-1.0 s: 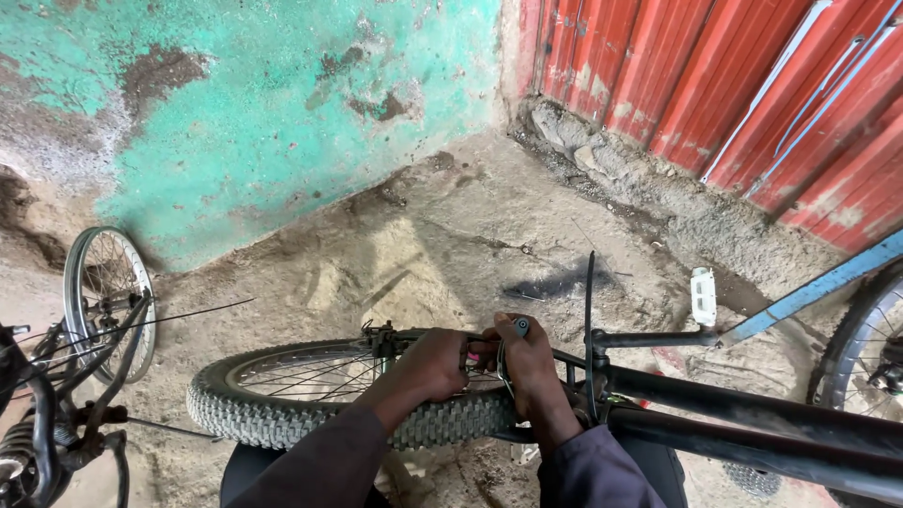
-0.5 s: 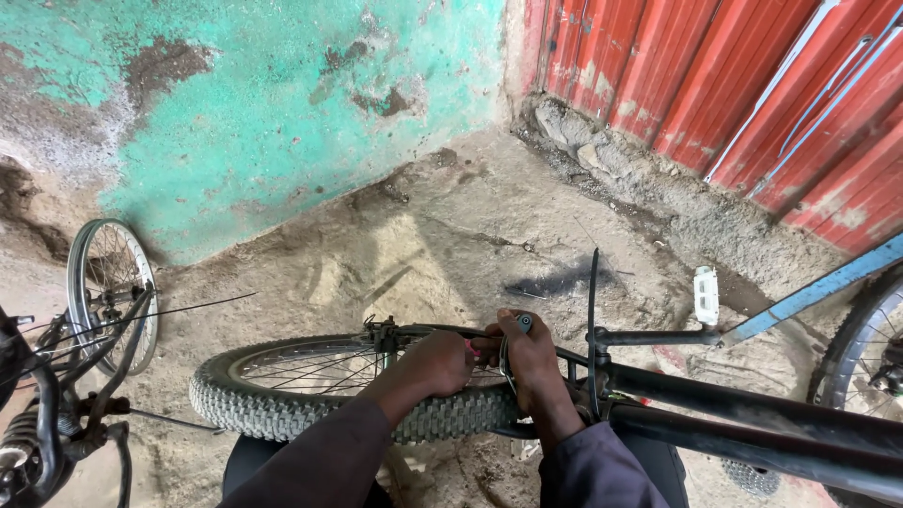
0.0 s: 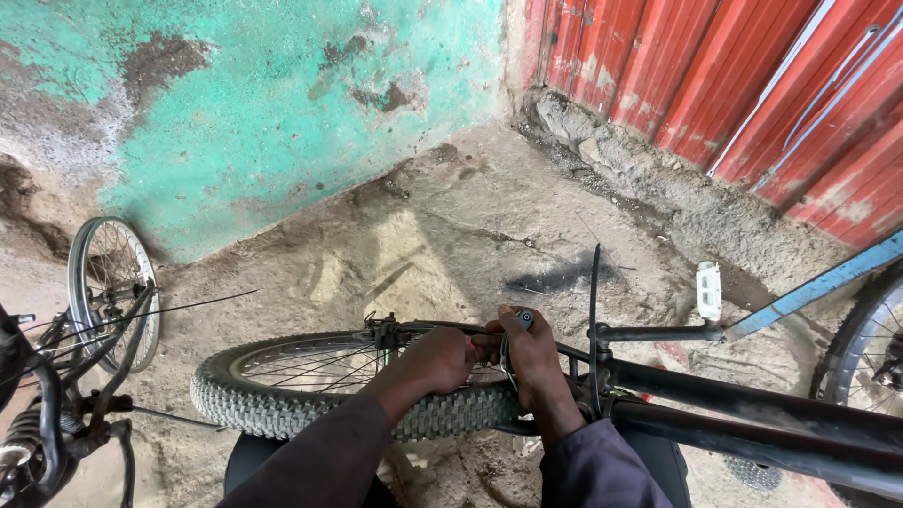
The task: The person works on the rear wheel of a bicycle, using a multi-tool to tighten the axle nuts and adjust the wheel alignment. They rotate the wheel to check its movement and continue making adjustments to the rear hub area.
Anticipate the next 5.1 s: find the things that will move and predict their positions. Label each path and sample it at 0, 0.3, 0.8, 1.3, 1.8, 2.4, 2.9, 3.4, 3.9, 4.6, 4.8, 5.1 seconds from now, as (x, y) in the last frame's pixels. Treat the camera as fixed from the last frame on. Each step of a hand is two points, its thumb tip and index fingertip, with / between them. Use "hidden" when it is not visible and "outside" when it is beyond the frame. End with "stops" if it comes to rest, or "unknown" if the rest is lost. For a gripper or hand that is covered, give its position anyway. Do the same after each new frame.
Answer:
folding multi-tool: (518, 333) (519, 331) (515, 332) (518, 333) (519, 330) (541, 336) stops
right hand: (505, 305)/(501, 312) (506, 306)/(504, 312) (505, 308)/(503, 314) (506, 307)/(505, 313) (507, 307)/(504, 312) (564, 303)/(556, 305) (561, 302)/(553, 304) stops

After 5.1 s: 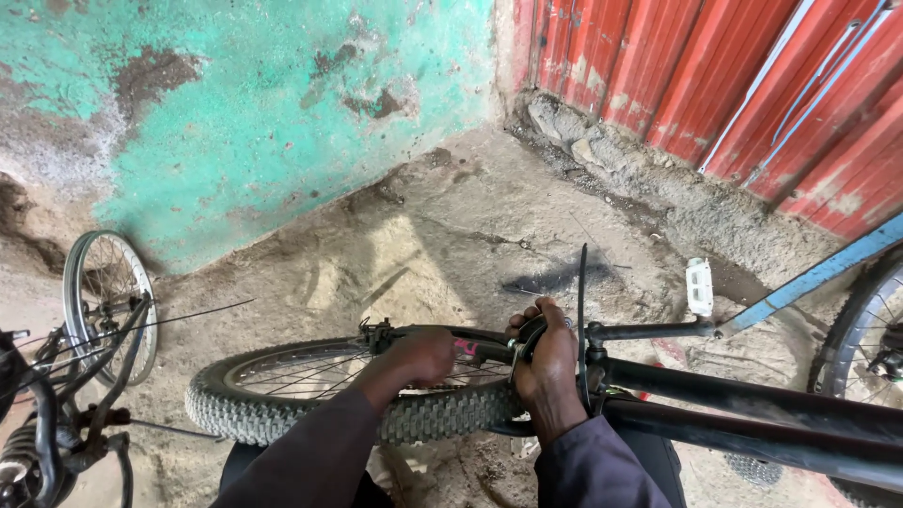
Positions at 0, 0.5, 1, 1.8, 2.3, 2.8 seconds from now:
black mountain bicycle: (597, 394) (592, 383) (630, 377) (631, 318) (615, 291) (592, 276)
folding multi-tool: (528, 334) (473, 307) (436, 437) (379, 266) (388, 298) (429, 304)
left hand: (455, 351)/(438, 368) (498, 307)/(486, 297) (461, 426)/(443, 417) (411, 257)/(395, 250) (405, 290)/(418, 312) (434, 292)/(444, 311)
right hand: (547, 298)/(540, 302) (549, 309)/(489, 251) (667, 382)/(671, 374) (648, 251)/(659, 267) (628, 208)/(645, 215) (629, 190)/(647, 207)

